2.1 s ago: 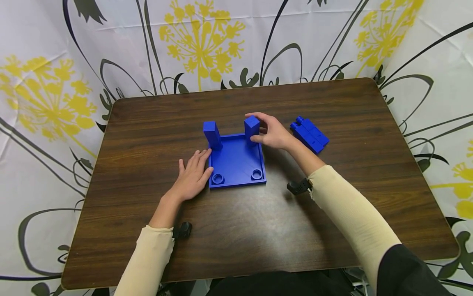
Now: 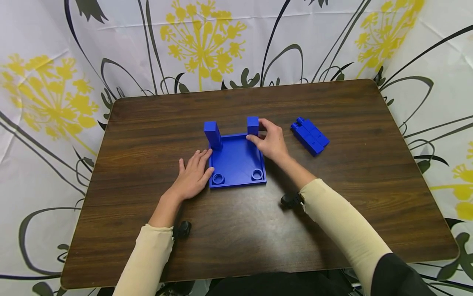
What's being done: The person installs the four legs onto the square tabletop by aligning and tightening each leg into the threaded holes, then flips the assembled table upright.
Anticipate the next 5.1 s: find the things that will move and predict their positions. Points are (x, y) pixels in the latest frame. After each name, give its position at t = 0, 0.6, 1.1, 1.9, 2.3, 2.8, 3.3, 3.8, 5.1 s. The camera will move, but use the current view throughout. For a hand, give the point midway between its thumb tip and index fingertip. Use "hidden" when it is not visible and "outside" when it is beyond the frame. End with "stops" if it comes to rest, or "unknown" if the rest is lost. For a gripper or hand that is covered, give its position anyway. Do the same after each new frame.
blue square table leg: (307, 140) (307, 140) (307, 140) (305, 139) (300, 144) (301, 147) (305, 138) (258, 146) (213, 170)
right hand: (241, 131) (241, 130) (248, 129) (295, 145) (295, 151) (296, 151) (296, 137) (249, 142) (198, 169)

